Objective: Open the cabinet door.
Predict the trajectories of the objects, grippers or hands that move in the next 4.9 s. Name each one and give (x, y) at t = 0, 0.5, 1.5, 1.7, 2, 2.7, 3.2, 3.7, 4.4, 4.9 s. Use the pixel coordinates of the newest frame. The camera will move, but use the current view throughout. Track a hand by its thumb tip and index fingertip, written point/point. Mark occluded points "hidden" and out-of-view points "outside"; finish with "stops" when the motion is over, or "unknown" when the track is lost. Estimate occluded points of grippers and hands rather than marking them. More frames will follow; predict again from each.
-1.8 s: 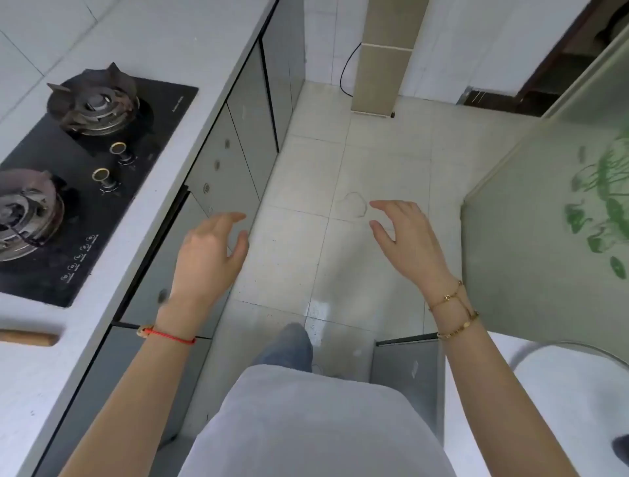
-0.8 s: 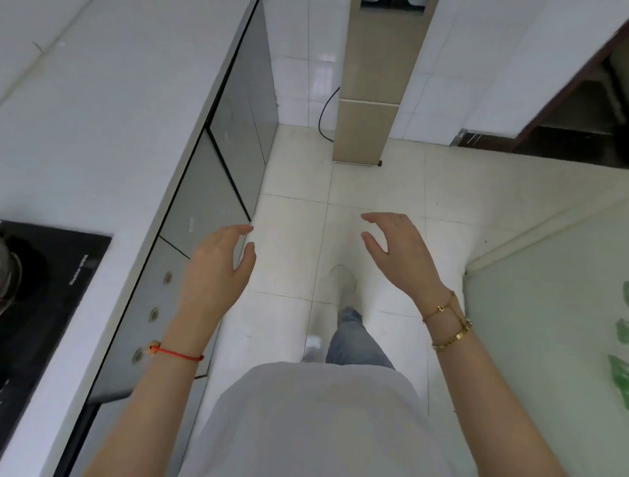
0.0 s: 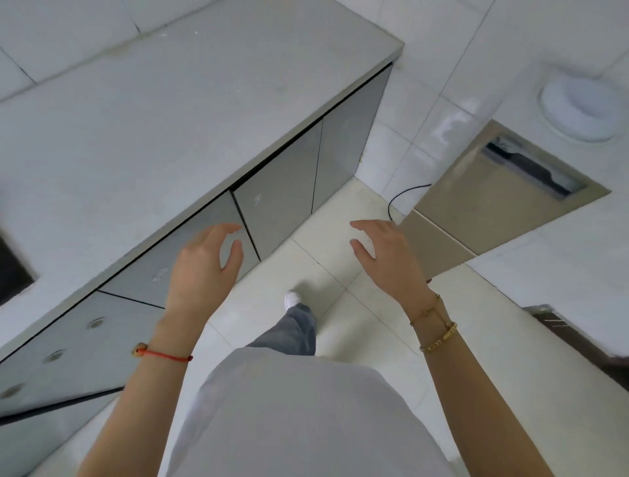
grey cabinet door with black trim: (175, 264) (175, 264) (175, 264) (175, 264) (175, 264) (175, 264) (175, 264) (199, 258) (209, 267) (219, 281)
left hand: (235, 244)/(237, 229) (216, 170)/(214, 162) (253, 200)/(243, 193) (250, 213)/(241, 208) (250, 237)/(241, 231) (228, 226)/(218, 220) (219, 204)/(205, 199) (223, 211)/(212, 199) (259, 226)/(237, 230) (262, 251)/(246, 255)
right hand: (356, 242)/(355, 226) (303, 142)/(298, 133) (304, 135)/(292, 131) (297, 153)/(285, 149) (281, 184)/(270, 179) (253, 199)/(244, 189) (246, 198)/(237, 185) (247, 199)/(239, 185) (258, 221)/(250, 213) (267, 247)/(259, 238)

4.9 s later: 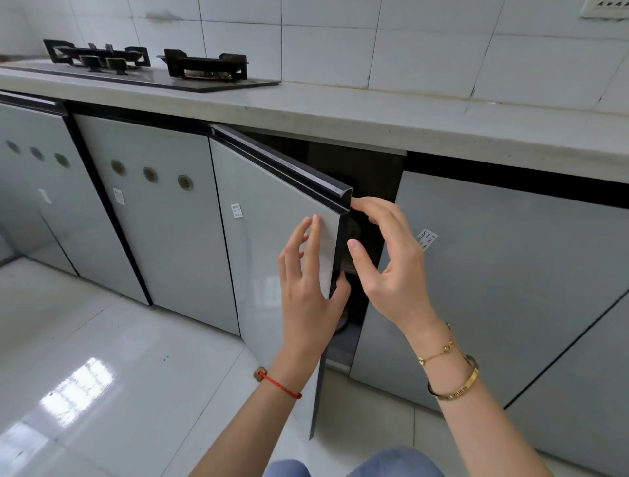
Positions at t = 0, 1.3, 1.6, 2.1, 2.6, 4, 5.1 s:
grey cabinet door with black trim: (270, 275) (182, 272) (182, 277) (173, 254) stops
grey cabinet door with black trim: (482, 290) (482, 290) (482, 290) (482, 290) (482, 290) (456, 355) outside
left hand: (342, 270)/(315, 221) (2, 291)/outside (16, 289)/outside (150, 272)/(114, 234) (337, 226)/(329, 196) (428, 308)/(434, 267) outside
right hand: (352, 238)/(356, 202) outside outside (161, 239)/(162, 190) (368, 203)/(383, 171) (441, 269)/(488, 225) unknown

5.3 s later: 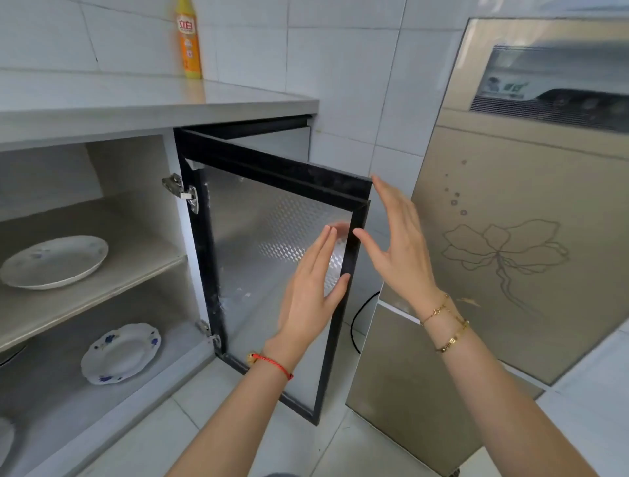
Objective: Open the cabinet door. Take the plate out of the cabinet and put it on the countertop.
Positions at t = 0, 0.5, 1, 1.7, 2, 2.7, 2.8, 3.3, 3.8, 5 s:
grey cabinet door with black trim: (270, 266) (272, 262) (268, 269) (294, 288) stops
left hand: (347, 272)/(331, 227) (352, 267)/(337, 225) (337, 283)/(325, 237) (116, 377)/(109, 335) outside outside outside outside outside outside
right hand: (356, 225)/(379, 177) (363, 217)/(384, 171) (351, 232)/(376, 181) (225, 304)/(225, 266) (66, 370)/(62, 325) outside outside outside outside outside

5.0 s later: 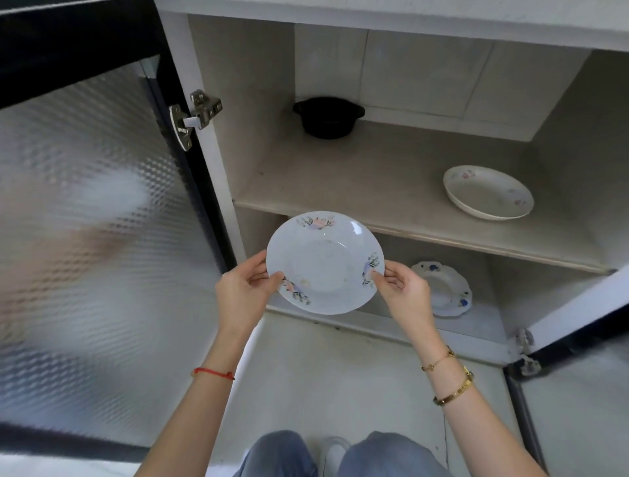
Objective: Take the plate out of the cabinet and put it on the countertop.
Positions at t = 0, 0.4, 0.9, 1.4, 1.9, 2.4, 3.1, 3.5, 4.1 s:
white plate with dark floral pattern: (324, 263) (322, 272) (328, 206) hidden hidden outside outside outside outside
left hand: (280, 278)/(275, 250) (275, 293)/(265, 263) (218, 247)/(188, 196) unknown
right hand: (374, 273)/(374, 265) (373, 287)/(374, 274) (441, 238)/(437, 217) unknown

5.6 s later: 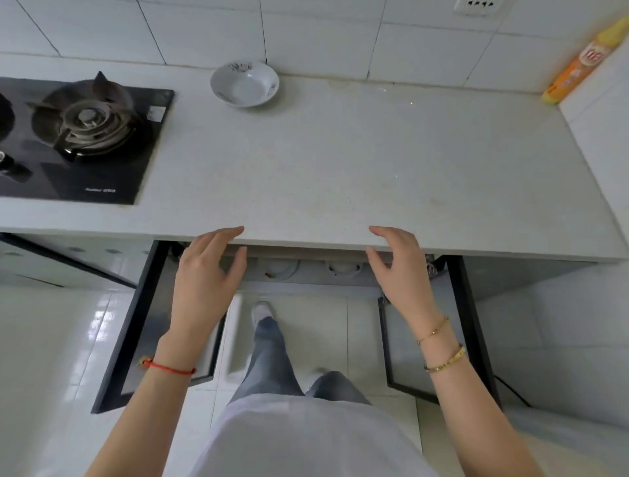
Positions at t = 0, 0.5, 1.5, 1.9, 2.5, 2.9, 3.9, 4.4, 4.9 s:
white plate with pink flowers: hidden (356, 247) (356, 247) (356, 247) (356, 247) (354, 242) (347, 272) (343, 270) (349, 305)
left hand: (242, 253)/(241, 231) (225, 374)/(227, 346) (301, 338)/(303, 321) (316, 287)/(316, 277) (324, 236)/(322, 226) (333, 230)/(330, 226) (323, 258)/(326, 252) (321, 265)/(320, 254) (317, 314)/(314, 300)
right hand: (371, 249)/(371, 230) (387, 369)/(389, 345) (417, 348)/(420, 331) (384, 296)/(387, 286) (371, 238)/(378, 232) (368, 231)/(371, 231) (361, 257)/(363, 254) (359, 264)/(361, 259) (367, 307)/(370, 298)

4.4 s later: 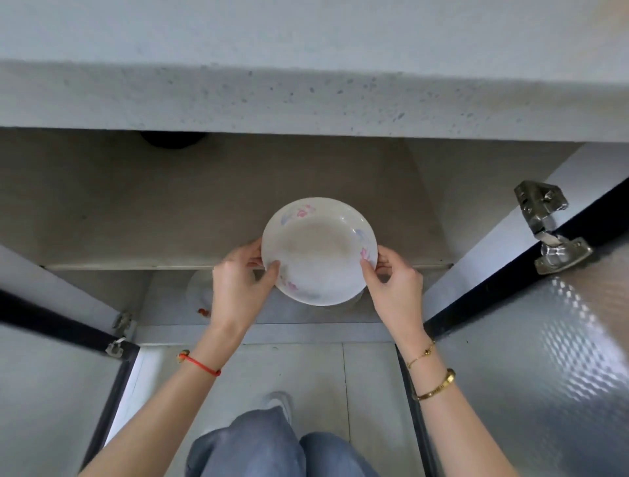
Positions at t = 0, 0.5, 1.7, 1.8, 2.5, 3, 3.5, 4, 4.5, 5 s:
white plate with pink flowers: (319, 251) hidden hidden hidden hidden outside outside outside outside outside
left hand: (275, 266)/(274, 242) (201, 429)/(192, 357) unknown
right hand: (363, 260)/(367, 249) (426, 376)/(427, 331) unknown

